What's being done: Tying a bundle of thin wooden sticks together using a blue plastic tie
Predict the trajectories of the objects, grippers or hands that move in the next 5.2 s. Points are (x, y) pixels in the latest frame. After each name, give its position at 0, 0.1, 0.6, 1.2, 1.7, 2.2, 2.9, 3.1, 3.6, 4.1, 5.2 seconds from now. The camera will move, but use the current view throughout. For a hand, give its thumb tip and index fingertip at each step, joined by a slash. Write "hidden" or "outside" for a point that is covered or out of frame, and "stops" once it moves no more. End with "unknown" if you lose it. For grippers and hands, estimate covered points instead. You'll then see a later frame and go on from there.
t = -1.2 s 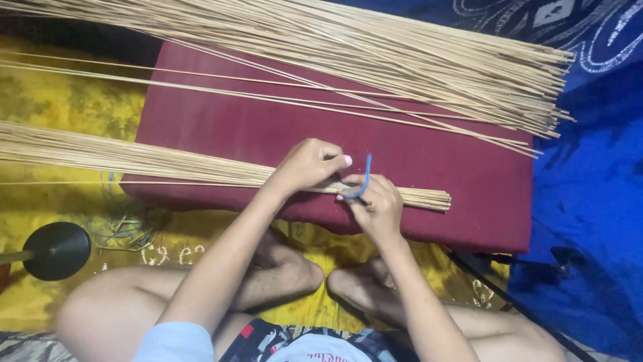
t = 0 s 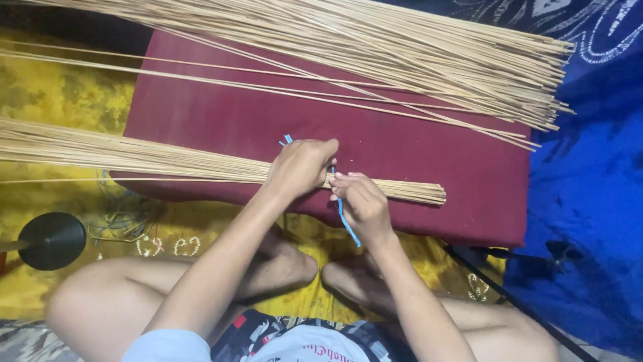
slim bundle of thin wooden sticks: (217, 165) (214, 167) (218, 172) (215, 174) (210, 176) (207, 177) (209, 178) stops
blue plastic tie: (340, 203) (341, 203) (350, 173) (349, 169) (352, 154) (339, 155) (331, 154) (333, 156) (338, 143) (333, 156) (335, 158)
left hand: (329, 158)/(328, 162) (328, 158)/(328, 160) (329, 161)/(326, 168) (333, 170)/(330, 174) (339, 180)/(336, 185) (338, 170)/(335, 174) (330, 163)/(327, 171) (324, 162)/(322, 172) (330, 167)/(328, 158) (319, 172)/(320, 175) (329, 184)/(331, 180)
right hand: (331, 187)/(334, 194) (332, 186)/(333, 194) (340, 174)/(341, 177) (343, 173)/(342, 173) (342, 163)/(347, 165) (346, 170)/(343, 167) (337, 182)/(337, 182) stops

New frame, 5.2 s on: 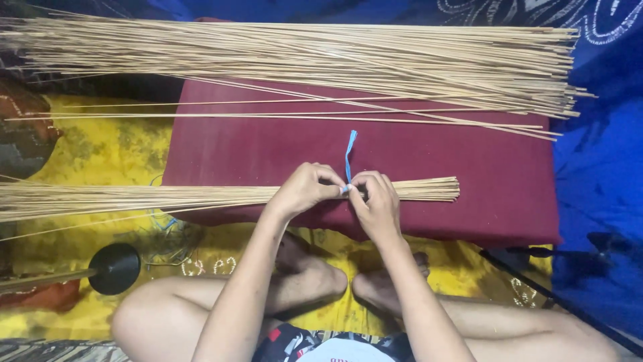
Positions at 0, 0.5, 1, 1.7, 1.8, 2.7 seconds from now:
left hand: (344, 193)/(347, 190) (342, 186)/(347, 188) (342, 177)/(344, 184) (354, 177)/(345, 189) (355, 187)/(344, 190) (339, 185)/(336, 190)

